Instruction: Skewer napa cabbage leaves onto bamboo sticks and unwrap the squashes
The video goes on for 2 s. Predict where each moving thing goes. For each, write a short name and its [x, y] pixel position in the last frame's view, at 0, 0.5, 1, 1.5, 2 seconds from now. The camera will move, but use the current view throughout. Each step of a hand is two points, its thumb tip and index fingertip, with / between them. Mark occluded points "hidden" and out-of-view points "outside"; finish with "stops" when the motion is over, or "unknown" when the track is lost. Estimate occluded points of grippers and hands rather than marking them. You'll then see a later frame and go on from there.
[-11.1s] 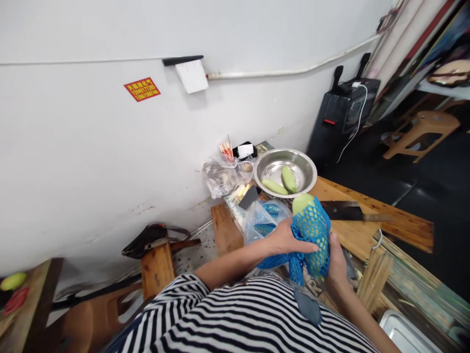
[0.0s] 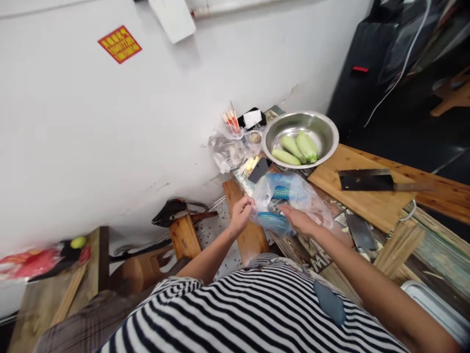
pale green squash: [275, 223] [271, 220] [282, 211] [300, 223] [313, 215]
blue foam net sleeve: [275, 223] [271, 220] [282, 211] [300, 223] [313, 215]
clear plastic bag: [288, 203] [279, 198] [276, 200] [253, 209] [253, 209]
left hand: [250, 207]/[255, 206] [243, 204]/[244, 194] [245, 208]/[247, 192] [297, 197]/[278, 169] [327, 212]/[307, 186]
right hand: [282, 214]/[276, 209] [271, 228]/[271, 222] [280, 216]/[281, 210] [309, 225]/[296, 216] unknown

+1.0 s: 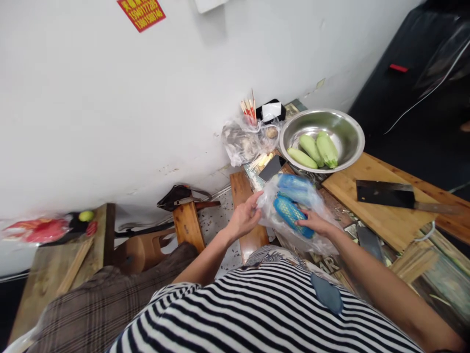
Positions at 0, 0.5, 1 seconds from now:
pale green squash: [293, 216] [325, 241] [337, 232]
blue foam net sleeve: [293, 216] [325, 241] [337, 232]
clear plastic bag: [294, 208] [281, 223] [281, 223]
left hand: [259, 211]/[262, 193] [330, 216]/[306, 178] [355, 233]/[331, 198]
right hand: [291, 221]/[291, 214] [334, 243]/[314, 228] unknown

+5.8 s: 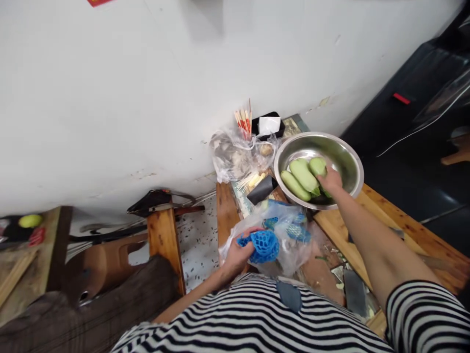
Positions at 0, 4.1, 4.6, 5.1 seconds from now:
right hand: [318, 174]/[324, 167] outside unknown

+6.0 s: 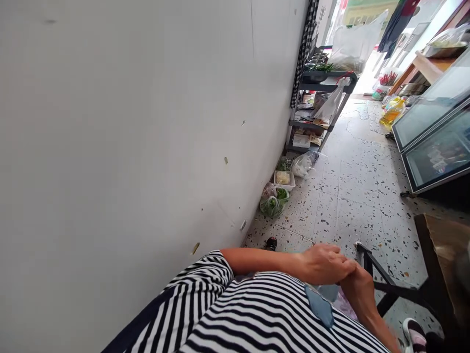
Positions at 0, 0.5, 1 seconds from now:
clear plastic bag: [334, 296] [327, 177] [331, 145]
squash in blue netting: [312, 254] [321, 176] [330, 145]
left hand: [345, 269]/[343, 270] [349, 185]/[354, 188] [349, 148]/[353, 151]
right hand: [338, 266]/[336, 269] [348, 187]/[346, 191] [346, 148]/[345, 156]

